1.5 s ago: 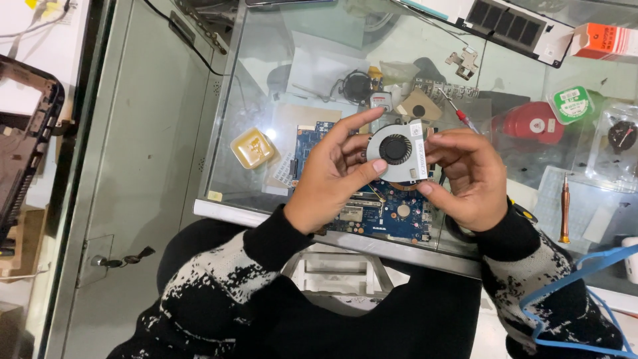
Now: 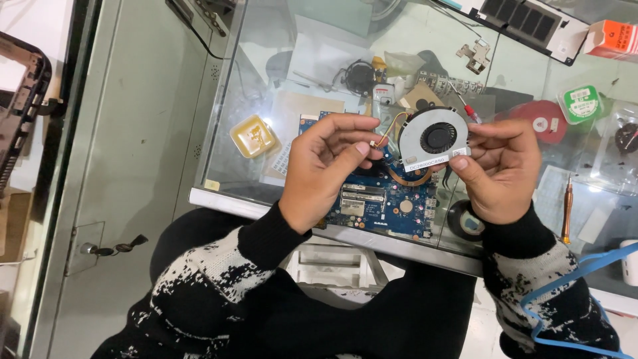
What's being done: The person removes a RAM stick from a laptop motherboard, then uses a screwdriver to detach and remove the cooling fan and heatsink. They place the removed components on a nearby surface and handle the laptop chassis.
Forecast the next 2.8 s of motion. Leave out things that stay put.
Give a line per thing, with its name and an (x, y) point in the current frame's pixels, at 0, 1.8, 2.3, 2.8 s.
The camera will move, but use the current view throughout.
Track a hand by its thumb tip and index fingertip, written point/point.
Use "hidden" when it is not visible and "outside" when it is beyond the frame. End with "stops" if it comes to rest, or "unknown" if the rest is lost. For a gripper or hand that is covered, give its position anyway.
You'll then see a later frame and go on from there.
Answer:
silver laptop cooling fan: (435, 139) (399, 136) (84, 249) outside
left hand: (367, 144)/(376, 124) (379, 147)/(379, 121) (69, 264)/(37, 243) outside

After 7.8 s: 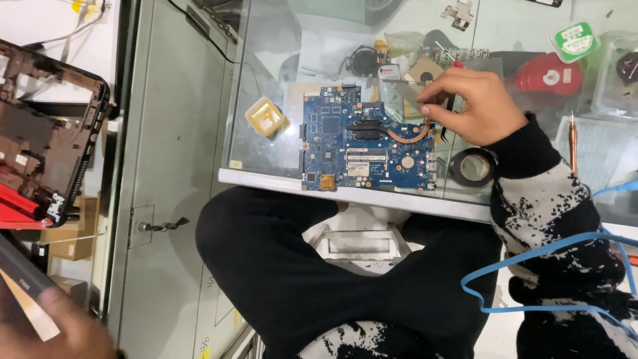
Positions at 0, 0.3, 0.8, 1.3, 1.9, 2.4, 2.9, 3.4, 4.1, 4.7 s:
blue motherboard with copper heat pipe: (361, 143) (360, 140) (361, 141) (361, 140) (359, 140) (356, 138) (356, 131) (352, 121) (359, 111) (362, 112)
left hand: (37, 282)/(3, 273) (288, 151)/(277, 123) (350, 136)/(348, 115) (351, 136)/(348, 120) (349, 137)/(344, 123) (348, 136)/(344, 122) (345, 133)/(338, 118) (345, 124)/(327, 103) (308, 113)/(275, 85) (307, 119)/(296, 105)
right hand: (423, 108)/(421, 102) (430, 107)/(430, 101) (434, 96)/(434, 77) (439, 97)/(426, 81) (432, 94)/(425, 79) (428, 87)/(433, 67) (447, 93)/(442, 65) (441, 87)/(442, 64) (456, 74)/(453, 53) (468, 73)/(464, 50)

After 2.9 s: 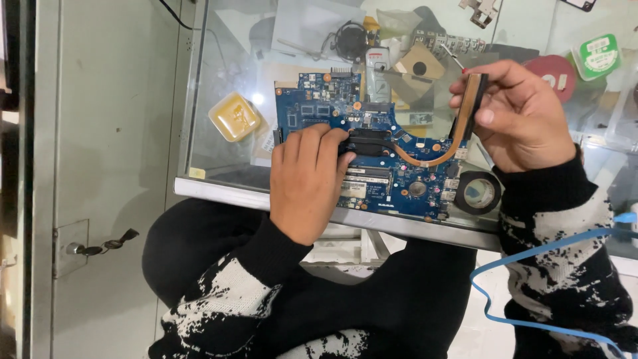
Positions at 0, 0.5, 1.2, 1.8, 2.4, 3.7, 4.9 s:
blue motherboard with copper heat pipe: (361, 150) (357, 138) (369, 130) (371, 129) (364, 122) (424, 125) (438, 123)
left hand: (348, 151)/(342, 134) (352, 146)/(333, 122) (309, 134)/(264, 92) (304, 135)/(288, 113) (296, 135)/(279, 111) (308, 173)/(308, 171) outside
right hand: (476, 117)/(472, 79) (470, 109)/(475, 79) (491, 95)/(489, 66) (507, 97)/(503, 65) (496, 122)/(494, 41) (507, 78)/(512, 74) (532, 79)/(529, 33)

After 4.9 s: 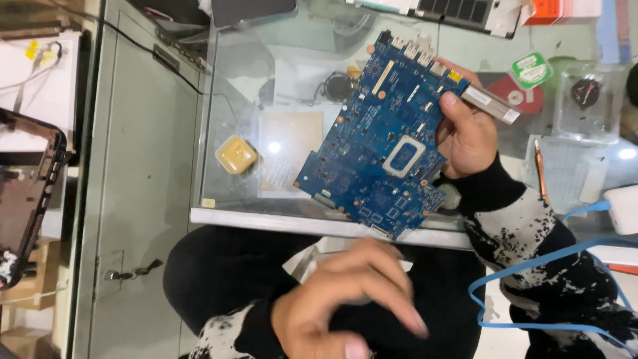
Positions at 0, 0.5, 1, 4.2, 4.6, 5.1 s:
blue motherboard with copper heat pipe: (384, 140) (387, 150) (389, 153) (334, 140) (366, 134) (375, 127)
white power bank with blue cable: (623, 209) (623, 209) (623, 209) (623, 209) (623, 209) outside
right hand: (445, 97)/(439, 65) (455, 102)/(446, 87) (455, 105)/(446, 82) unknown

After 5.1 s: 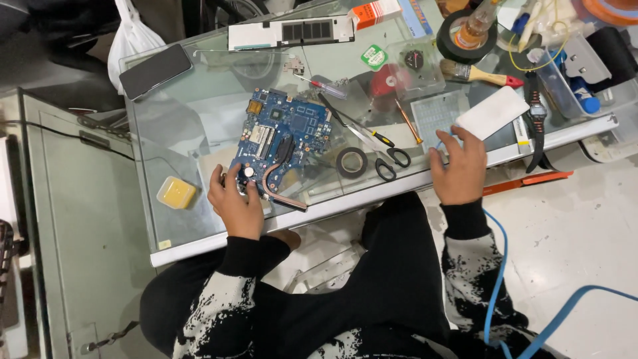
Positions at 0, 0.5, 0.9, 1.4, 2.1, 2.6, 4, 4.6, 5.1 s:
black-handled scissors: (377, 152) (377, 152) (375, 144) (419, 141) (400, 117) (410, 114) stops
small black tape roll: (351, 163) (351, 163) (351, 163) (351, 163) (351, 163) (350, 161) (401, 129) stops
clear and red screwdriver: (327, 88) (327, 88) (327, 88) (327, 88) (327, 88) (327, 88) (352, 80) (356, 87) (359, 94)
yellow and black screwdriver: (382, 139) (382, 139) (382, 139) (414, 120) (415, 110) (426, 101) stops
black tweezers: (331, 109) (331, 109) (331, 109) (331, 109) (331, 109) (331, 109) (347, 90) hidden hidden
left hand: (251, 185)/(239, 167) (245, 186)/(237, 169) (248, 187)/(236, 169) (248, 189)/(237, 170) (247, 188)/(235, 169) (252, 182)/(234, 166) (275, 184)/(226, 146) (269, 185)/(225, 144) (262, 187)/(227, 149)
right hand: (434, 148)/(439, 134) (484, 157)/(479, 143) (380, 173)/(389, 150) (419, 162)/(431, 144) (399, 140)/(409, 124) (341, 170)/(352, 138) (363, 98)/(363, 95) (324, 81)/(327, 70) (299, 71)/(300, 54)

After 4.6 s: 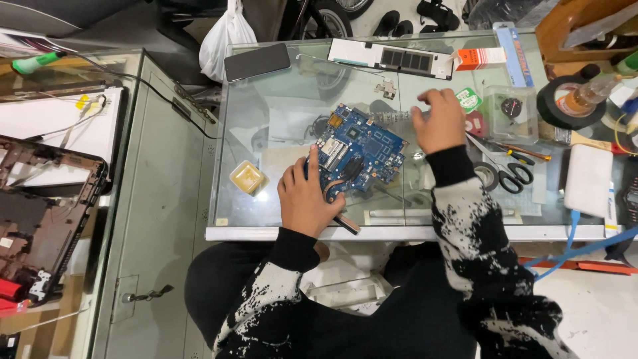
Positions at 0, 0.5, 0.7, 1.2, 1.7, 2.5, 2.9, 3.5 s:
blue motherboard with copper heat pipe: (357, 155) (351, 154) (353, 150) (348, 142) stops
metal laptop hinge with long arm: (386, 89) (395, 91) (389, 86) (332, 140) (325, 148) (324, 152) (323, 152) (319, 148)
left hand: (339, 196)/(312, 147) (333, 196)/(311, 152) (338, 183)/(314, 143) (335, 150)/(322, 124) (321, 158)/(316, 140) (320, 159)/(315, 143) (310, 160)/(312, 144) (296, 145)/(308, 138)
right hand: (415, 111)/(421, 101) (392, 96)/(398, 80) (386, 97)/(392, 79) (329, 145)/(333, 127) (323, 153)/(325, 135) (324, 157)/(326, 142) (326, 159)/(330, 143) (329, 157)/(332, 134)

